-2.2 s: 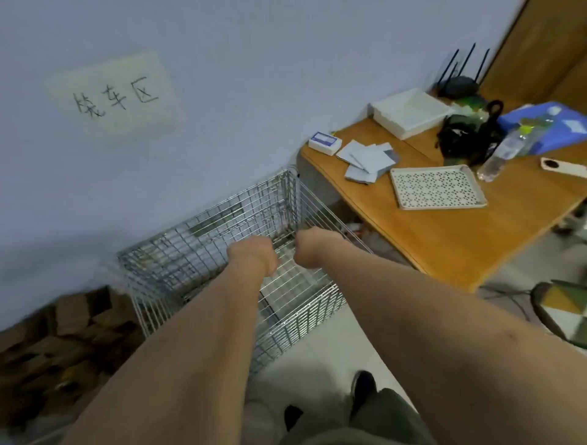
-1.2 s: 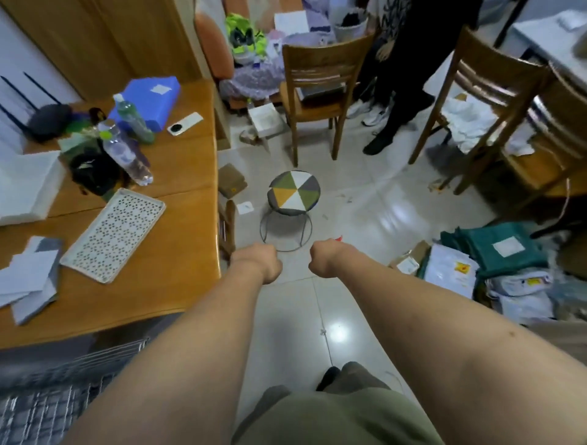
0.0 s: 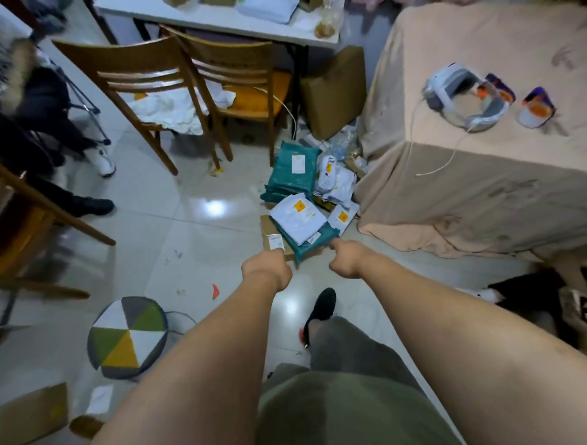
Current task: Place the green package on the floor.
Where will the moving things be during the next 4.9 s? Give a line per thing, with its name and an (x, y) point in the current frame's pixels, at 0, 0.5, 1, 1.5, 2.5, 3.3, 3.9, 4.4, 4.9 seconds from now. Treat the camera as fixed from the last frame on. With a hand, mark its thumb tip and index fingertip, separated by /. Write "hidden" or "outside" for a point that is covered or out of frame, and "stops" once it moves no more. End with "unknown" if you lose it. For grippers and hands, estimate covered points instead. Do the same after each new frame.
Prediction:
green package with upright label: (294, 168) (294, 168) (294, 168) (294, 168) (295, 165) (296, 139) (295, 91) (303, 74) (360, 120)
left hand: (280, 263)/(279, 257) (278, 192)/(270, 178) (268, 168)/(263, 149) (276, 144)/(278, 135) (290, 175)/(284, 158) (289, 149)/(281, 131) (277, 84)/(271, 80) (285, 65)/(287, 54) (339, 104)/(354, 85)
right hand: (334, 262)/(333, 245) (321, 187)/(321, 175) (306, 150)/(311, 138) (297, 148)/(305, 141) (296, 177)/(310, 161) (299, 150)/(312, 135) (299, 106)/(317, 86) (299, 92)/(338, 75) (364, 128)/(403, 142)

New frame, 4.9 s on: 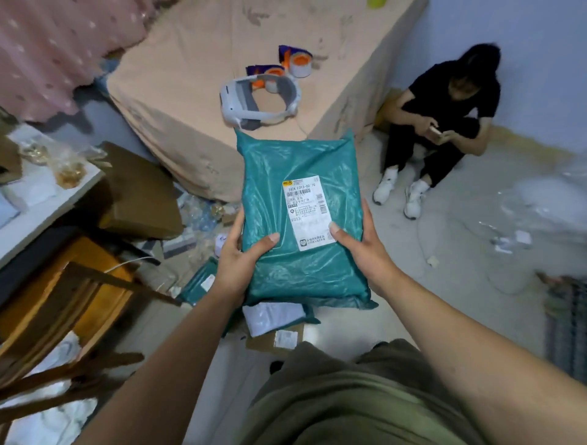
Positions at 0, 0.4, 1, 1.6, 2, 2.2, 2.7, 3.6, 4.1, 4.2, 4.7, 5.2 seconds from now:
green package with upright label: (303, 220) (430, 209) (571, 217) outside outside outside (579, 281) (499, 279) (494, 280) stops
left hand: (279, 236)/(253, 204) (426, 211)/(411, 173) outside outside outside outside outside (512, 274)/(509, 257) (506, 272)/(505, 255) (509, 269)/(508, 255) (563, 240)/(560, 231) outside
right hand: (329, 225)/(357, 192) (480, 217)/(519, 188) outside outside outside outside outside (525, 284)/(547, 273) (521, 282)/(536, 275) (523, 280)/(536, 273) (563, 247)/(566, 240) outside

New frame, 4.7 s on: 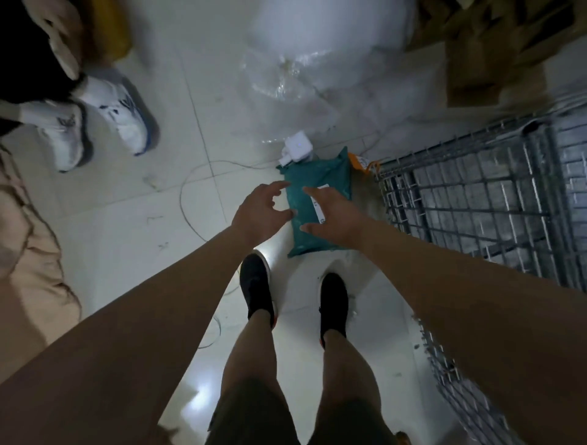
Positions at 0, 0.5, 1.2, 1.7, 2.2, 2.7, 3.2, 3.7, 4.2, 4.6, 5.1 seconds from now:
left hand: (296, 210)/(289, 183) (164, 378)/(138, 313) outside outside outside outside outside outside outside outside outside
right hand: (302, 225)/(309, 186) (231, 384)/(204, 292) outside outside outside outside outside outside outside outside outside

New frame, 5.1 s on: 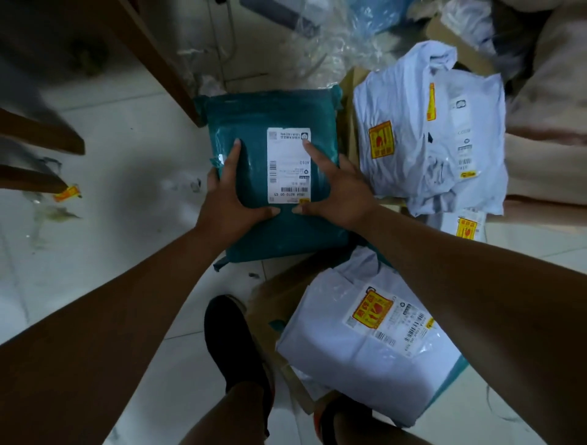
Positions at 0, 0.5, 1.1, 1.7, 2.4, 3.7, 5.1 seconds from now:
green package with inverted label: (278, 172) (293, 112) hidden hidden hidden hidden outside
left hand: (278, 210)/(234, 139) (295, 182)/outside unknown
right hand: (294, 209)/(308, 138) (332, 182)/(406, 25) unknown

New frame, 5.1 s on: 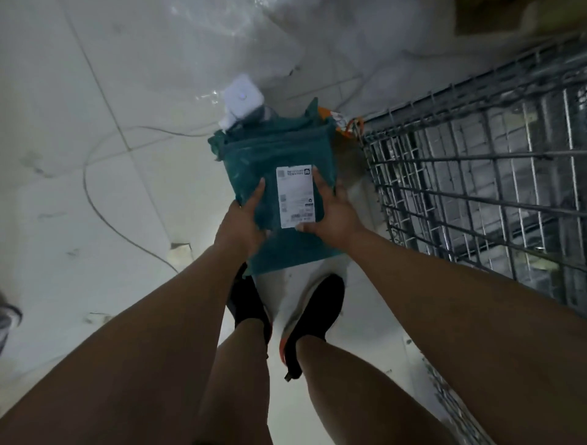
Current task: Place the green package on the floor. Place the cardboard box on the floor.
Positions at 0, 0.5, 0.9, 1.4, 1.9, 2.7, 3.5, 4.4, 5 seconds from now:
right hand: (298, 227)/(317, 163) (281, 240)/(299, 163) unknown

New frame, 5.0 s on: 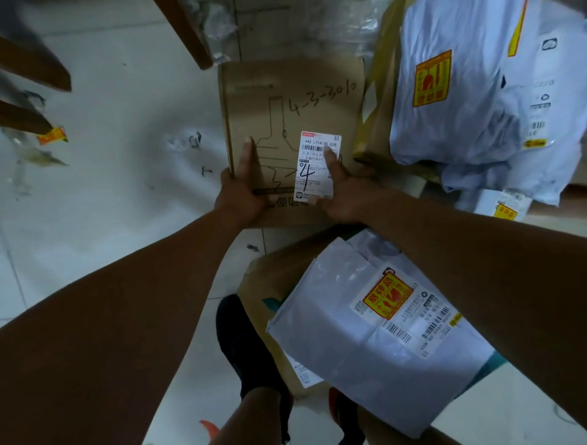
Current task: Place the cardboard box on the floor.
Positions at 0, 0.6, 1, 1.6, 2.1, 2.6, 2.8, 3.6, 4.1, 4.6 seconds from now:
cardboard box marked 4-3-3010: (292, 142) (248, 176) (246, 181) (156, 165) hidden hidden hidden hidden hidden hidden
left hand: (276, 199)/(244, 139) (247, 211)/(200, 200) (244, 217)/(178, 168) (148, 237)/(13, 127) unknown
right hand: (312, 199)/(327, 147) (288, 203)/(304, 143) (287, 213)/(284, 132) (223, 226)/(227, 70) unknown

